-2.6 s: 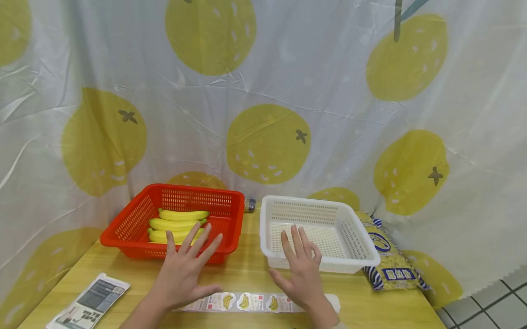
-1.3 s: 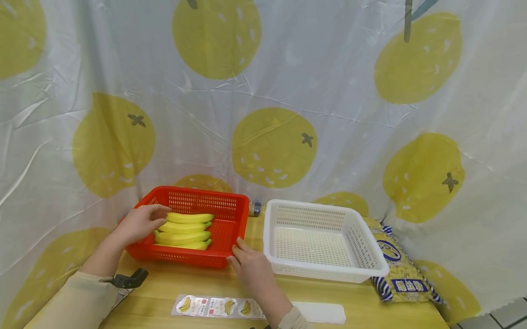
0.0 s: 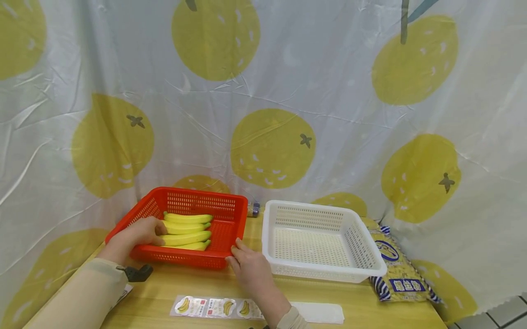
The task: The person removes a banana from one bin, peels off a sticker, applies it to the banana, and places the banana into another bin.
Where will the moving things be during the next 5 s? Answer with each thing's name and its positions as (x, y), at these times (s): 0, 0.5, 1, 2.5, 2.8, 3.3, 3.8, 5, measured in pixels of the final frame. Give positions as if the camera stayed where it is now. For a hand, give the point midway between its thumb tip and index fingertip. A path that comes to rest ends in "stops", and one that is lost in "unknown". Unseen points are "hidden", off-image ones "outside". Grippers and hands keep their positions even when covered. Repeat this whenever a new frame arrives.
yellow banana: (183, 239) (184, 239) (186, 238) (187, 235) (187, 231) (188, 228) (202, 238) (242, 294)
white strip of banana stickers: (256, 309) (256, 309) (256, 309) (256, 309) (256, 309) (256, 309) (256, 309) (271, 326)
banana label sticker: (189, 306) (189, 306) (189, 306) (189, 306) (189, 306) (189, 306) (189, 306) (202, 326)
left hand: (158, 240) (161, 240) (163, 241) (168, 235) (169, 230) (169, 229) (178, 241) (217, 290)
right hand: (223, 254) (222, 254) (223, 254) (223, 253) (223, 253) (224, 254) (240, 282) outside

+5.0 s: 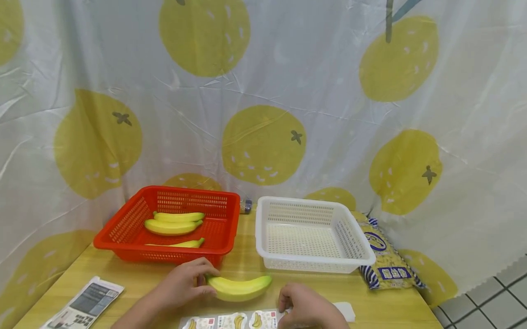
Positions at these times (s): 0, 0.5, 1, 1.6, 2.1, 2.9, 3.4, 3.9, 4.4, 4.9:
white strip of banana stickers: (267, 319) (269, 319) (271, 316) (269, 323) (274, 326) (293, 316) (292, 310) stops
banana label sticker: (198, 324) (201, 324) (206, 321) (206, 324) (209, 317) (234, 302) (241, 293) stops
left hand: (213, 287) (213, 291) (200, 318) (202, 320) (214, 308) (226, 295) (232, 299) (234, 305) stops
right hand: (275, 322) (279, 324) (281, 321) (248, 308) (237, 309) (239, 308) (239, 301) stops

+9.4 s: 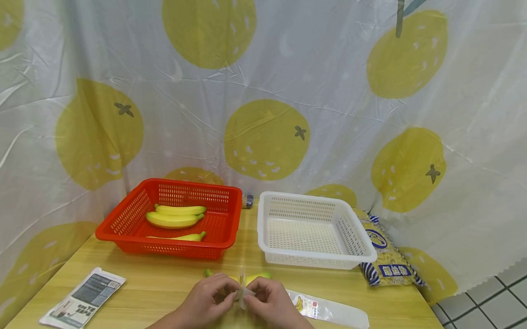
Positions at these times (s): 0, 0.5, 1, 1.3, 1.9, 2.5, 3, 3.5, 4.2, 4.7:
left hand: (233, 295) (232, 295) (232, 295) (232, 294) (232, 294) (232, 293) (230, 290) (229, 289) stops

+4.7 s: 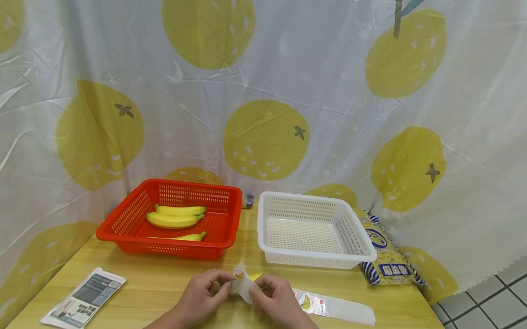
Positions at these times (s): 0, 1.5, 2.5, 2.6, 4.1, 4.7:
white strip of banana stickers: (296, 301) (297, 302) (294, 313) stops
banana label sticker: (236, 282) (232, 278) (238, 272) (239, 272) (238, 284) (238, 286)
left hand: (228, 285) (221, 277) (220, 274) (221, 276) (228, 281) (228, 282)
right hand: (243, 293) (244, 293) (240, 317) (240, 310) (245, 284) (245, 284)

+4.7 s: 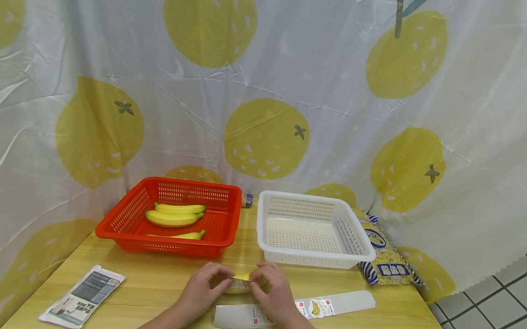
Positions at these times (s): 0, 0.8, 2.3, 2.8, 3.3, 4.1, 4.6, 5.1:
yellow banana: (238, 283) (239, 284) (238, 285) (238, 286) (237, 286) (239, 287) (248, 284) (262, 286)
banana label sticker: (237, 285) (237, 282) (239, 282) (238, 284) (237, 283) (240, 284) (251, 283) (266, 284)
left hand: (228, 281) (231, 283) (228, 284) (229, 286) (232, 285) (230, 282) (233, 275) (258, 247)
right hand: (244, 283) (239, 286) (240, 285) (240, 286) (236, 284) (245, 282) (255, 287) (267, 287)

